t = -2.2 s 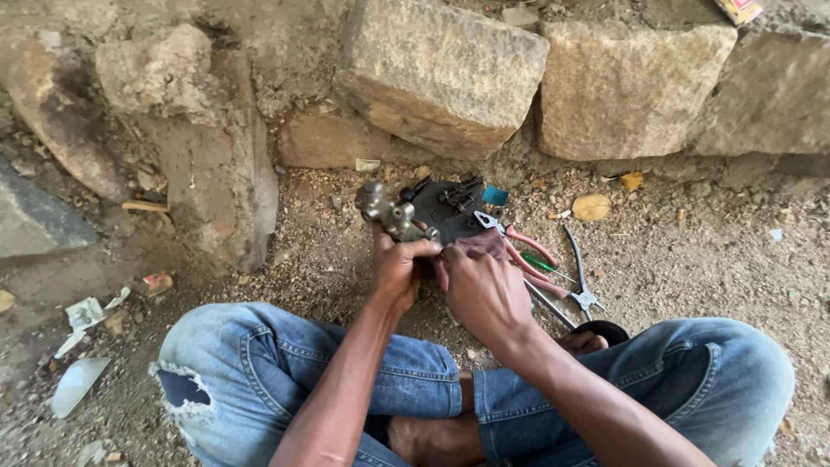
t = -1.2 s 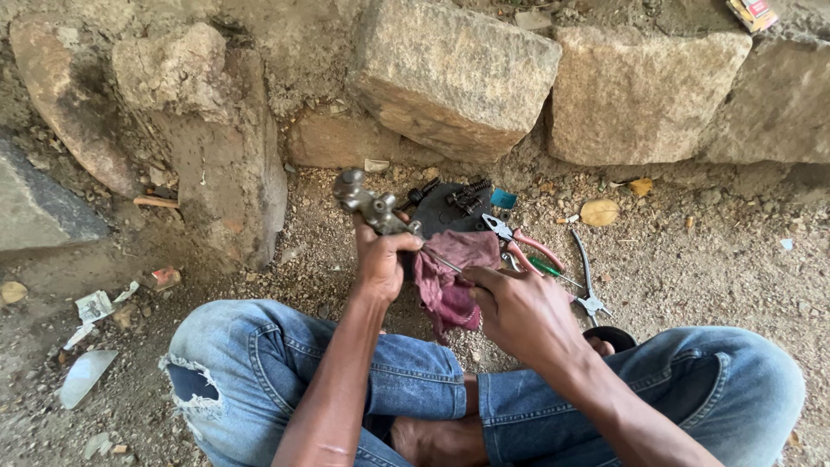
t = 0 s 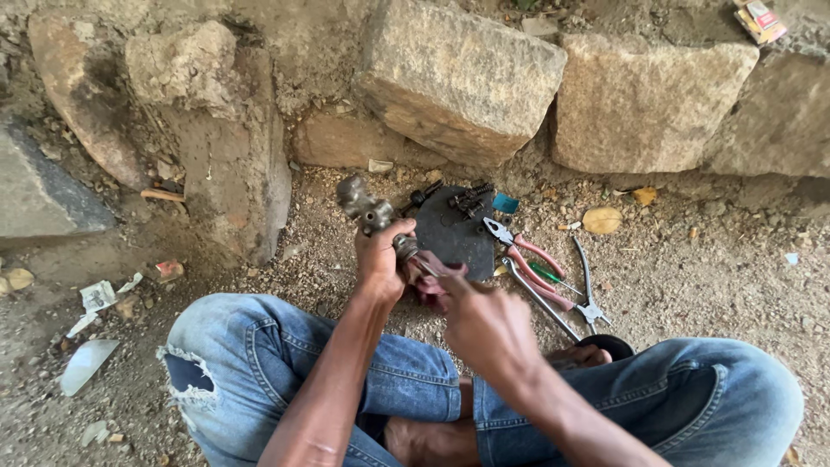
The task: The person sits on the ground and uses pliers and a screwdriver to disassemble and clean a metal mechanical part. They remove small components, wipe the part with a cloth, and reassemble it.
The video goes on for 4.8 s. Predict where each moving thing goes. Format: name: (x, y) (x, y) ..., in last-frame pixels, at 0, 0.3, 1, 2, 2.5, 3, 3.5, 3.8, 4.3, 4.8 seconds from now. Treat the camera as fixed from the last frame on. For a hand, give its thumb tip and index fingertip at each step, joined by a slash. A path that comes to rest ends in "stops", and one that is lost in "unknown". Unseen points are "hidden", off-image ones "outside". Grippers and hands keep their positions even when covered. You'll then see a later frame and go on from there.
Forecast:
metal brake cylinder body: (379, 218) (377, 224) (351, 220) (352, 226) (368, 205) (384, 206) (418, 193) (431, 190) (444, 181) (451, 172)
maroon cloth rag: (429, 276) (421, 280) (402, 265) (395, 284) (421, 268) (471, 239) (475, 247) (482, 251) (501, 227) (489, 239)
screwdriver with green and black handle: (432, 271) (430, 271) (424, 269) (438, 275) (444, 277) (461, 257) (493, 253) (517, 252) (516, 255) hidden
left hand: (409, 222)/(394, 215) (407, 227)/(390, 218) (366, 201)/(359, 206) (382, 225)/(370, 223) (386, 216)/(381, 196) (389, 175)/(382, 185) (416, 165)/(414, 169) (432, 170)/(437, 167) (458, 146)/(451, 156) (467, 149)/(468, 154)
right hand: (458, 298)/(447, 280) (443, 299)/(427, 262) (441, 296)/(434, 275) (423, 291)/(406, 270) (423, 286)/(428, 245) (459, 260)/(462, 237) (483, 251)/(495, 244) (495, 246)/(484, 236) (507, 249)/(497, 252) (500, 235)/(477, 259)

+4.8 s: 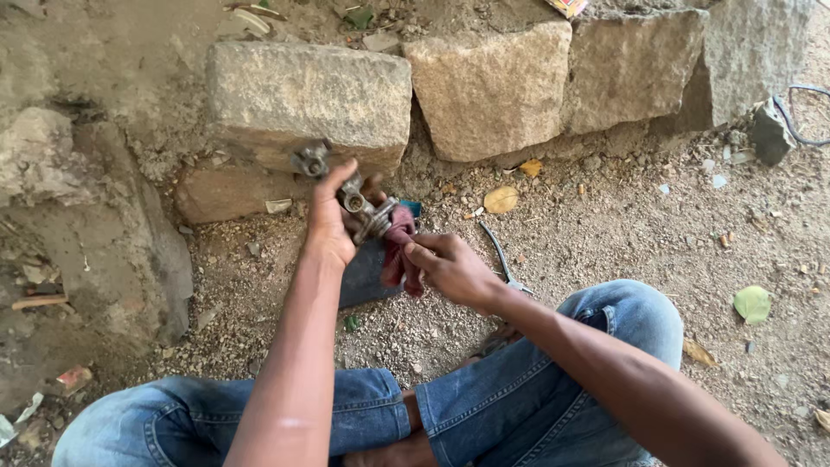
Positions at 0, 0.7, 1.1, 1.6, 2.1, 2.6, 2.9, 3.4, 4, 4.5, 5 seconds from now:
metal brake cylinder body: (346, 193) (329, 185) (320, 205) (306, 218) (323, 226) (319, 213) (339, 207) (333, 195) (339, 200) (345, 198) (351, 203)
maroon cloth rag: (399, 248) (384, 253) (391, 229) (383, 276) (387, 265) (386, 280) (396, 262) (411, 256) (420, 253) (423, 263) (428, 276)
screwdriver with green and black handle: hidden hidden (420, 265) (400, 280) (408, 287) (416, 293) (427, 284) (446, 268) (444, 260) (451, 280) (457, 301)
left hand: (353, 168)/(358, 172) (328, 196)/(336, 161) (348, 188)/(335, 198) (323, 231)/(314, 201) (320, 188)/(320, 198) (309, 196)/(313, 187) (323, 172)/(325, 178) (372, 183)/(351, 184) (371, 180)/(344, 181) (381, 191)/(364, 189) (381, 199)/(358, 191)
right hand: (407, 241)/(394, 269) (406, 251)/(391, 274) (407, 261)/(406, 258) (395, 282)/(390, 303) (409, 275)/(412, 265) (409, 277)/(411, 288) (415, 262)/(411, 280) (424, 247)/(432, 271) (423, 251)/(436, 279) (424, 258)/(429, 282) (434, 276)/(428, 291)

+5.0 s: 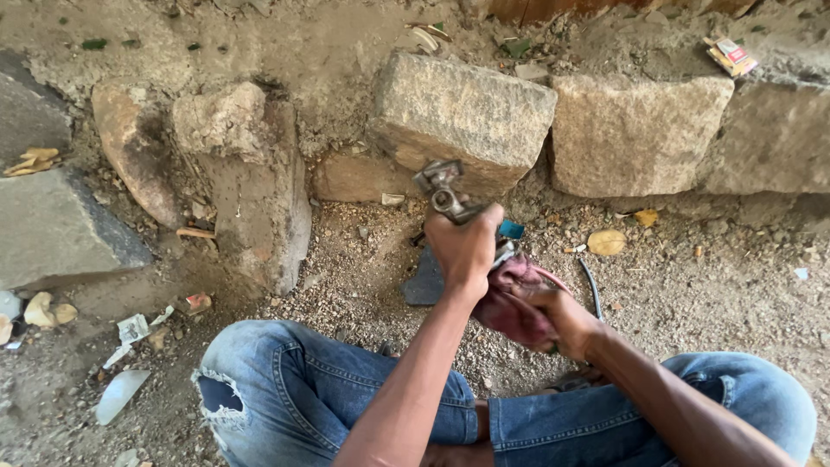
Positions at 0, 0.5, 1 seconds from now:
metal brake cylinder body: (463, 211) (447, 210) (448, 222)
maroon cloth rag: (514, 298) (507, 276) (491, 292)
screwdriver with green and black handle: (538, 331) (509, 254) (512, 269)
left hand: (493, 213)/(472, 202) (478, 206)/(459, 194) (466, 215)/(464, 203)
right hand: (519, 300)/(510, 313) (518, 279)/(507, 297) (506, 282)/(500, 307)

